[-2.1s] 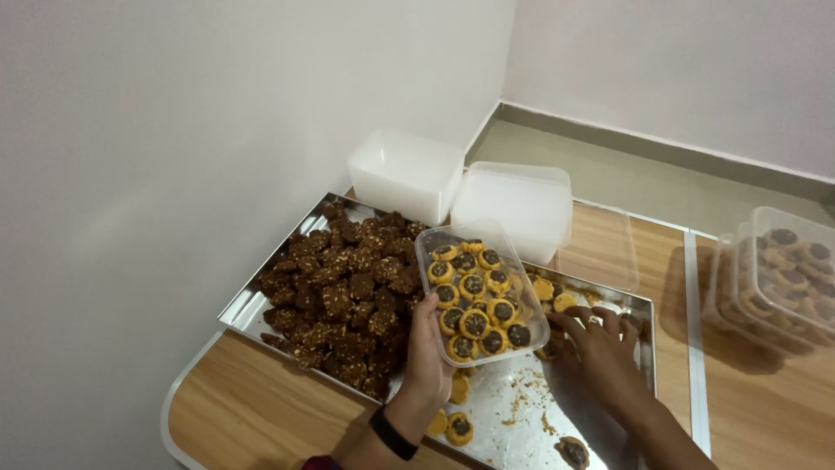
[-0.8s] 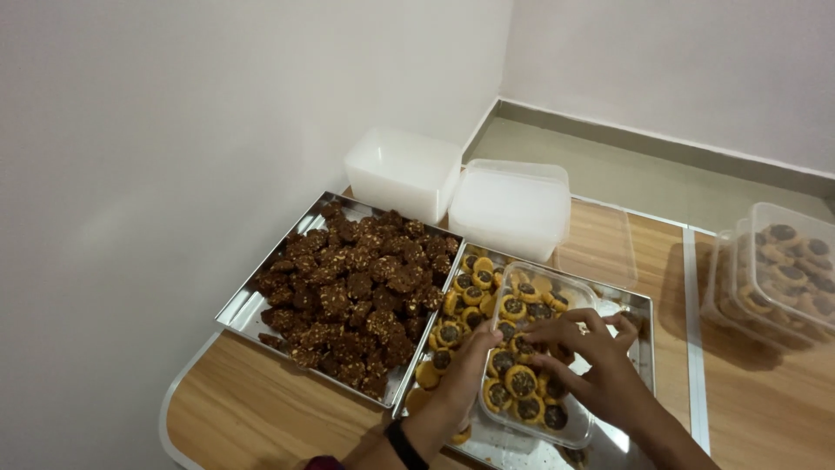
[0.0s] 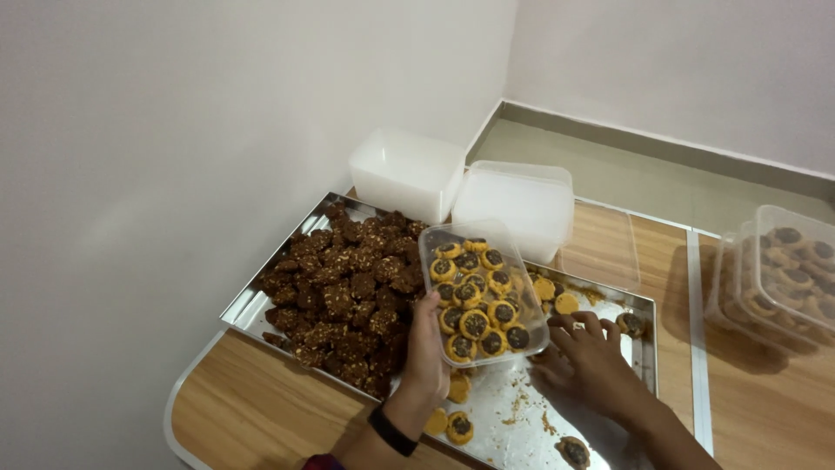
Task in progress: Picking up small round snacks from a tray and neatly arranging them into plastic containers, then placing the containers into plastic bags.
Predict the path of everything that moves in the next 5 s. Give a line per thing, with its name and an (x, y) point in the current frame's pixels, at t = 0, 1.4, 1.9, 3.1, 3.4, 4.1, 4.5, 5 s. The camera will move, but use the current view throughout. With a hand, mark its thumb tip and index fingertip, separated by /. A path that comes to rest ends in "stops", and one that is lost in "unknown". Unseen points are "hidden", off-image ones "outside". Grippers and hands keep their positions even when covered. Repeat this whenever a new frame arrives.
clear plastic container: (483, 294) (524, 335) (519, 327) (528, 335) (544, 361) (545, 363) (541, 358) (481, 299)
round yellow cookie with dark center: (540, 354) (539, 333) (531, 324) (541, 335) hidden hidden hidden hidden
round yellow cookie with dark center: (566, 303) (566, 303) (566, 303) (592, 299) (557, 324) (542, 323) (534, 318) (461, 272)
left hand: (433, 294)/(456, 280) (480, 317)/(489, 307) (472, 312)/(494, 312) (482, 320)/(500, 310) (503, 336)/(506, 320) (505, 338)/(507, 322) (499, 333)/(519, 329) (436, 298)/(461, 287)
right hand: (533, 375)/(534, 341) (554, 343)/(535, 312) (599, 310)/(591, 285) (607, 302)/(614, 287) (571, 326)/(575, 316) (566, 335)/(549, 311) (593, 318)/(582, 294) (625, 315)/(612, 299)

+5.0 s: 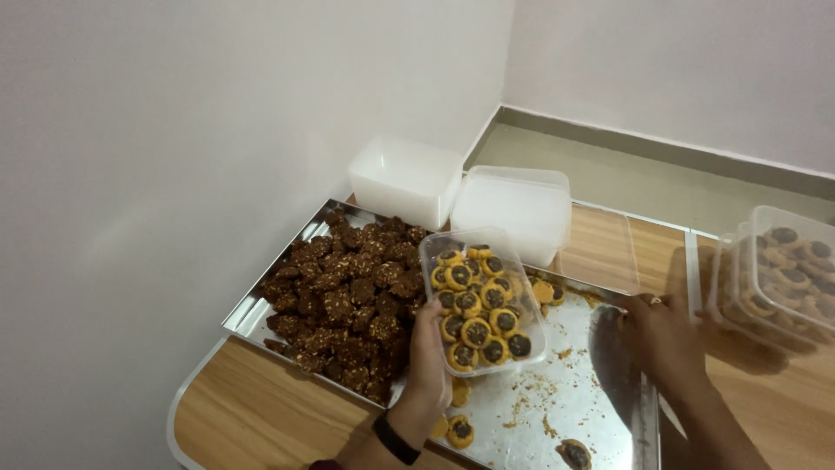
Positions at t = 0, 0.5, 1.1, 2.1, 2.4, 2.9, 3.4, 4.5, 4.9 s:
clear plastic container: (480, 303) (495, 312) (524, 334) (533, 337) (506, 314) (484, 295) (456, 278) stops
round yellow cookie with dark center: (459, 275) (471, 285) (508, 299) hidden hidden hidden hidden hidden hidden
round yellow cookie with dark center: (628, 324) (622, 327) (585, 307) (542, 307) (510, 283) (479, 266) (451, 250) stops
left hand: (435, 302)/(460, 291) (446, 308)/(468, 296) (478, 322)/(500, 321) (483, 324)/(496, 333) (460, 310)/(473, 292) (441, 295)/(467, 292) (411, 280)/(432, 273) stops
right hand: (625, 316)/(612, 301) (613, 345)/(615, 311) (588, 333)/(587, 295) (601, 306)/(607, 297) (584, 324)/(585, 331) (628, 326)/(600, 287) (560, 238)/(554, 215) (555, 216)/(562, 207) (542, 228)/(543, 224)

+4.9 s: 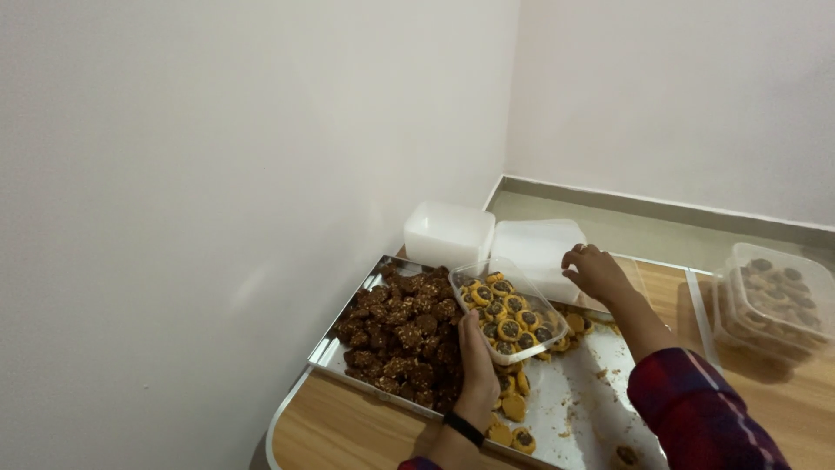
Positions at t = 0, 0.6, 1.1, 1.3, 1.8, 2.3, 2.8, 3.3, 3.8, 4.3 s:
clear plastic container: (508, 312) (506, 315) (505, 315) (509, 316) (515, 320) (531, 320) (561, 338) (574, 354) (605, 375) (628, 414)
clear plastic lid: (540, 252) (540, 252) (534, 250) (536, 253) (541, 253) (551, 246) (573, 326) (584, 347) (613, 368) (637, 409)
round yellow cookie with dark center: (501, 286) (499, 288) (497, 290) (499, 290) (504, 293) (527, 291) hidden hidden hidden hidden
left hand: (470, 315)/(479, 309) (469, 316)/(476, 310) (468, 319)/(472, 312) (469, 315)/(478, 311) (475, 319)/(484, 316) (496, 322)/(500, 313) (527, 332)/(517, 325) (552, 339)/(548, 335) (574, 375)/(571, 367) (587, 397)/(569, 374)
right hand: (565, 273)/(565, 270) (564, 278)/(555, 254) (559, 244)/(560, 229) (559, 240)/(560, 225) (580, 221)/(571, 223) (611, 247)/(603, 239) (631, 342)/(641, 339) (639, 371)/(635, 359) (652, 354)/(625, 366) (677, 346)/(631, 358)

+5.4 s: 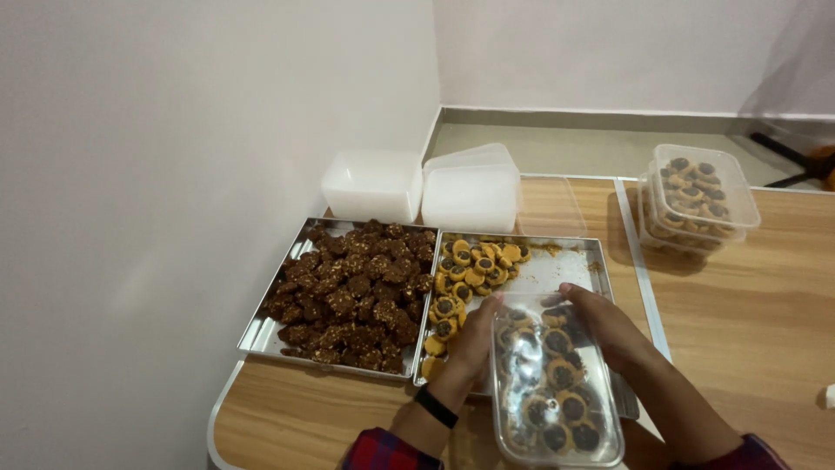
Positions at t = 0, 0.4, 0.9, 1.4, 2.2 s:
clear plastic container: (552, 379) (519, 331) (507, 317) (583, 246) (710, 179)
clear plastic lid: (556, 379) (521, 329) (508, 314) (584, 239) (719, 165)
left hand: (506, 289)/(522, 317) (467, 260)/(490, 277) (437, 270)/(469, 269) (445, 271)/(475, 268) (464, 280)/(474, 275)
right hand: (561, 284)/(551, 296) (549, 294)/(537, 312) (552, 310)/(526, 305) (635, 251)/(618, 267) (776, 224)/(797, 217)

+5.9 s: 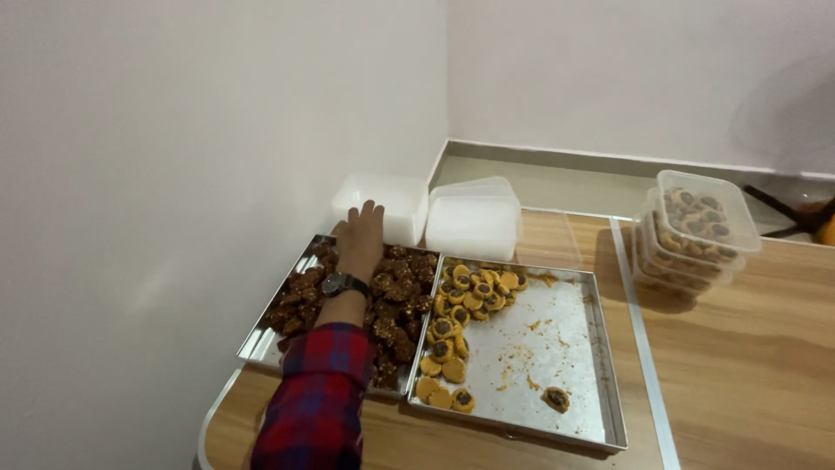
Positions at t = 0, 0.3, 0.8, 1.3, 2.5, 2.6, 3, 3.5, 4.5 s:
clear plastic container: (381, 205) (379, 202) (378, 204) (499, 271) (428, 273) (431, 274) (440, 275) (487, 280) (416, 273)
round yellow cookie with dark center: hidden hidden hidden hidden (503, 290) (507, 293) (510, 283) (486, 331) (424, 325)
left hand: (371, 237)/(380, 212) (377, 232)/(386, 222) (381, 201)/(389, 207) (472, 326)/(479, 324) (399, 286)/(382, 265) (403, 287)/(388, 264) (413, 290)/(400, 266) (453, 302)/(448, 275) (385, 306)/(370, 290)

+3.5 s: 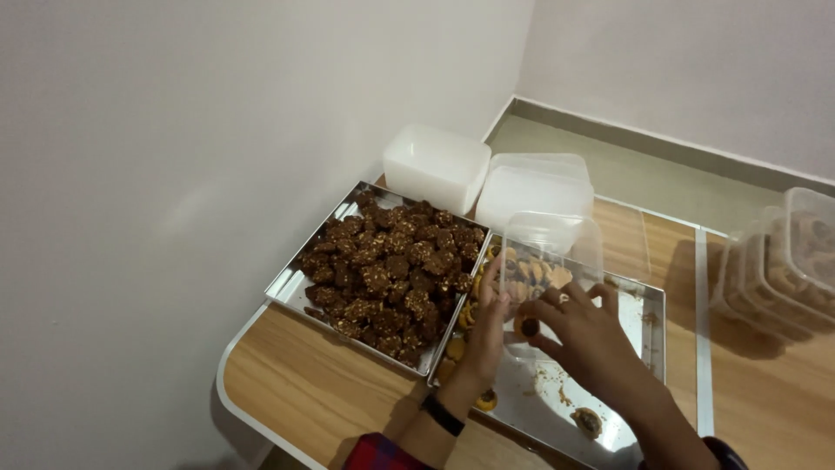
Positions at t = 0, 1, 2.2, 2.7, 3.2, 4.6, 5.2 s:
clear plastic container: (551, 278) (467, 250) (512, 271) (548, 288) (468, 253) (528, 278) (528, 279)
round yellow cookie with dark center: (528, 326) (461, 304) (491, 320) (518, 343) (459, 303) (502, 327) (501, 328)
round yellow cookie with dark center: hidden hidden (571, 295) (547, 344) (486, 291) (527, 325) (526, 327)
left hand: (501, 291)/(499, 257) (424, 276)/(409, 253) (468, 283)/(462, 256) (506, 303)/(501, 268) (425, 269)/(416, 252) (484, 287)/(480, 257) (484, 285)/(479, 257)
right hand: (526, 343)/(521, 321) (555, 321)/(548, 295) (572, 322)/(573, 286) (558, 360)/(534, 341) (580, 284)/(574, 270) (568, 327)/(566, 317) (566, 327)/(558, 303)

